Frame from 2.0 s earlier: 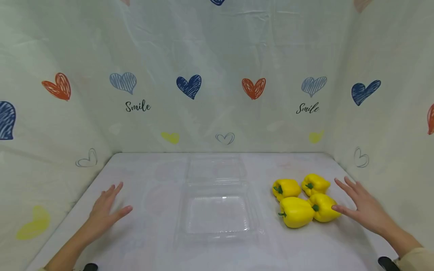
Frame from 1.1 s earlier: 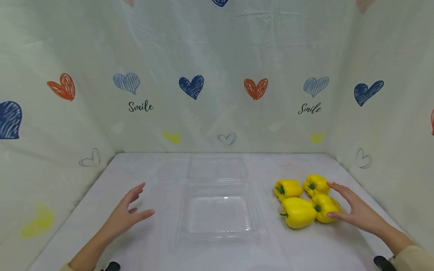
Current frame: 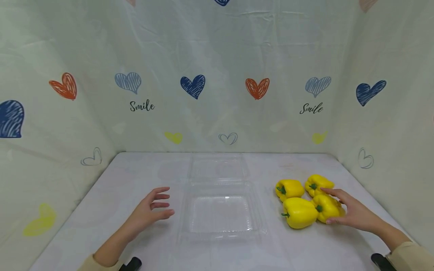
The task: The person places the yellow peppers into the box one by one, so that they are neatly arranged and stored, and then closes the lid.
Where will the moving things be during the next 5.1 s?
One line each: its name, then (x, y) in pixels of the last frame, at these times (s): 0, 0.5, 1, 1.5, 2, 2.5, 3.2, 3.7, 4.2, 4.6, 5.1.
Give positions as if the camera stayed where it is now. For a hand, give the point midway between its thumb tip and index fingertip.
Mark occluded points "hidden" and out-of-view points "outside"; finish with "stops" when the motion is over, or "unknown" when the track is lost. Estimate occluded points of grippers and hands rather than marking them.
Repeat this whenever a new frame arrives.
yellow bell pepper: (328, 209) (328, 209) (329, 208) (330, 202) (328, 193) (319, 188) (305, 184) (293, 184) (280, 184) (271, 184) (257, 184)
left hand: (168, 200) (177, 204) (182, 209) stops
right hand: (324, 206) (324, 209) (324, 209) (329, 204) (325, 193) (316, 188) (303, 183) (290, 182) (276, 183) (267, 183) (253, 183)

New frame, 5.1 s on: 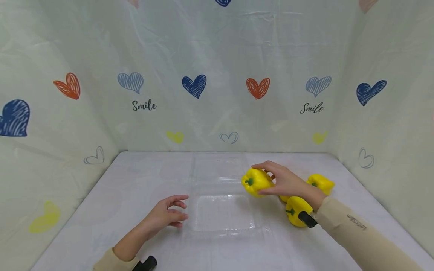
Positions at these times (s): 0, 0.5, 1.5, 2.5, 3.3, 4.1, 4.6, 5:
yellow bell pepper: (258, 182) (243, 183) (219, 184) (209, 197) stops
right hand: (253, 182) (238, 184) (212, 184) (201, 199) (207, 196) (227, 193) (242, 194) (251, 195)

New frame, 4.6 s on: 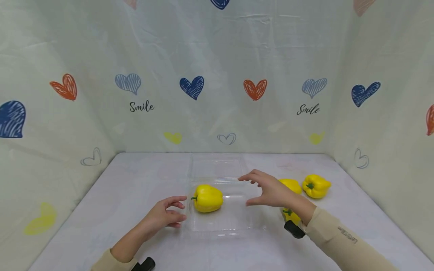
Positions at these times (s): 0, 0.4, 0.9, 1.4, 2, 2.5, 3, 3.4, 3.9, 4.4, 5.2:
yellow bell pepper: (293, 215) (293, 215) (293, 215) (293, 215) (293, 215) (299, 211) (296, 208) (291, 199) (285, 194) (276, 192) (260, 190)
right hand: (240, 195) (249, 195) (263, 200) (278, 204) (293, 213) (294, 215) (292, 210) (287, 203) (279, 196) (271, 193) (254, 191)

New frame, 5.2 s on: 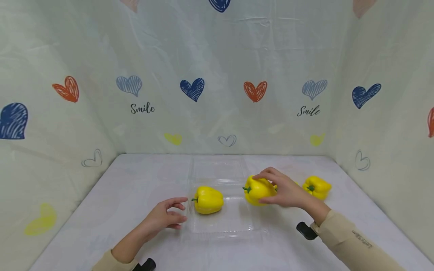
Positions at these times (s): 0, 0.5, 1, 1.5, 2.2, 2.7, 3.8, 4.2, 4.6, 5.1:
yellow bell pepper: (260, 191) (249, 189) (241, 191) (238, 198) stops
right hand: (254, 192) (244, 190) (234, 193) (230, 201) (233, 200) (241, 198) (263, 196) (270, 196) (278, 194) (284, 193)

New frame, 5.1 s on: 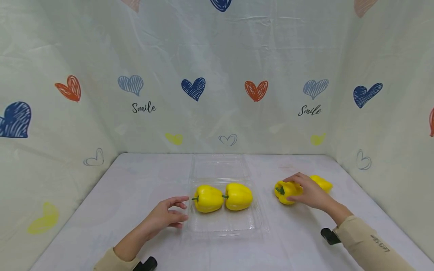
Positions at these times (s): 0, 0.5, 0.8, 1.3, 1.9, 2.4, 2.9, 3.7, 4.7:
yellow bell pepper: (288, 193) (289, 192) (288, 192) (288, 193) (284, 194) (278, 193) (273, 193) (262, 193) (241, 196)
right hand: (285, 192) (288, 194) (286, 194) (285, 194) (281, 194) (275, 192) (270, 192) (257, 193) (236, 195)

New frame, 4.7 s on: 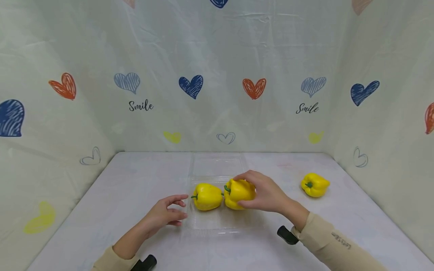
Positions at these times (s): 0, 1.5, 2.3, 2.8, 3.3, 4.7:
yellow bell pepper: (240, 194) (208, 213) (208, 217) stops
right hand: (234, 194) (201, 213) (202, 220) (207, 218) (223, 210) (262, 195)

